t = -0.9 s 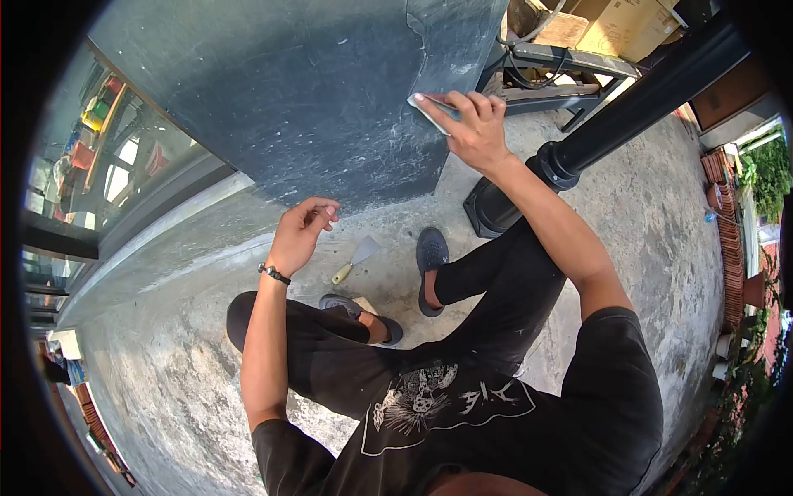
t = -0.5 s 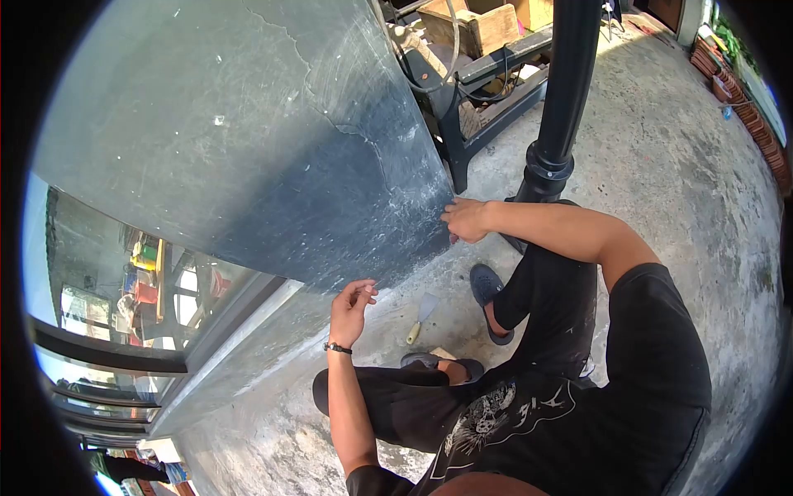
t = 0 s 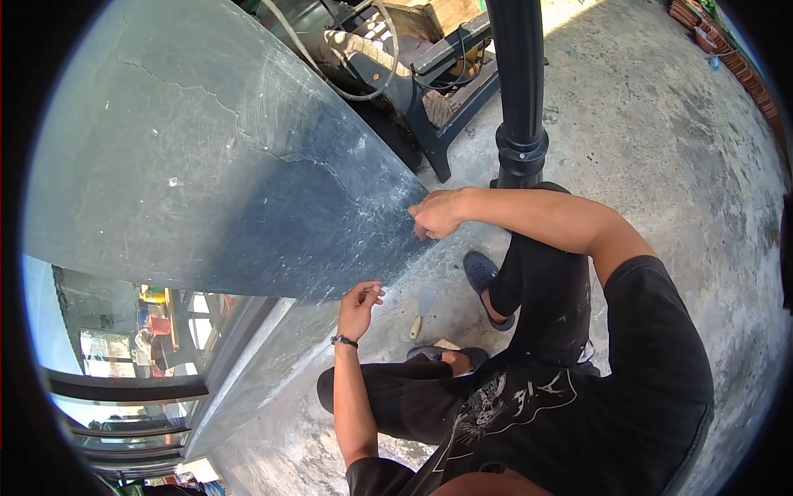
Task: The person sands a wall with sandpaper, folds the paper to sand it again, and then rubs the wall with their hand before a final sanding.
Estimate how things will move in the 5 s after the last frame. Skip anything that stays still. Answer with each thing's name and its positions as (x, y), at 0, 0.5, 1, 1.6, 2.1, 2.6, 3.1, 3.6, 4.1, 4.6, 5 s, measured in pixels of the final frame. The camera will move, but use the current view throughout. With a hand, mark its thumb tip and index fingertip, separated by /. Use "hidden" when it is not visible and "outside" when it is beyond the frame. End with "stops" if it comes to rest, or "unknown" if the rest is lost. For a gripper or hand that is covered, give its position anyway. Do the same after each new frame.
folded sheet of sandpaper: (422, 205) (446, 213) (443, 210) (363, 91) (255, 98) (203, 75) (232, 51) (259, 90) (269, 51) (264, 121) (263, 100)
left hand: (377, 288)/(381, 285) (384, 290)/(387, 286) (384, 291)/(387, 287) (367, 298)/(368, 291) (348, 304)/(353, 299) (343, 300)/(347, 292) (335, 312)/(335, 306) (341, 309)/(342, 306) stops
right hand: (433, 232)/(427, 233) (447, 209)/(448, 206) (443, 210)/(443, 206) (351, 108)/(338, 82) (245, 143)/(224, 114) (190, 115)/(164, 78) (237, 87)/(216, 51) (265, 111)/(227, 94) (281, 118)/(238, 110) (278, 117)/(235, 115) (287, 102)/(247, 99)

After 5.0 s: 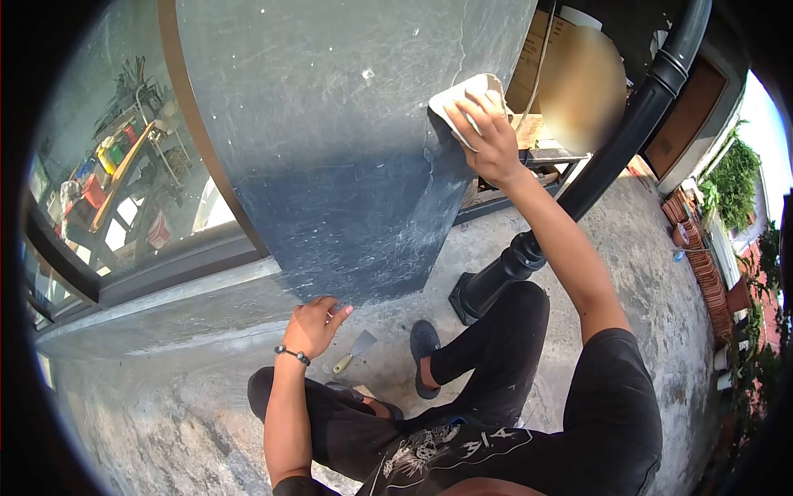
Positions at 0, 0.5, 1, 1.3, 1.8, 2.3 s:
folded sheet of sandpaper: (463, 104) (492, 76) (429, 201) (398, 265) (398, 330) (387, 307)
left hand: (351, 310)/(336, 306) (351, 312)/(335, 308) (354, 313)/(340, 311) (344, 308)/(348, 317) (399, 339)/(393, 306) (382, 299)/(381, 302)
right hand: (470, 121)/(462, 94) (459, 113)/(453, 84) (471, 41)/(465, 7) (392, 296)/(379, 277) (399, 309)/(399, 312) (402, 300)/(396, 314)

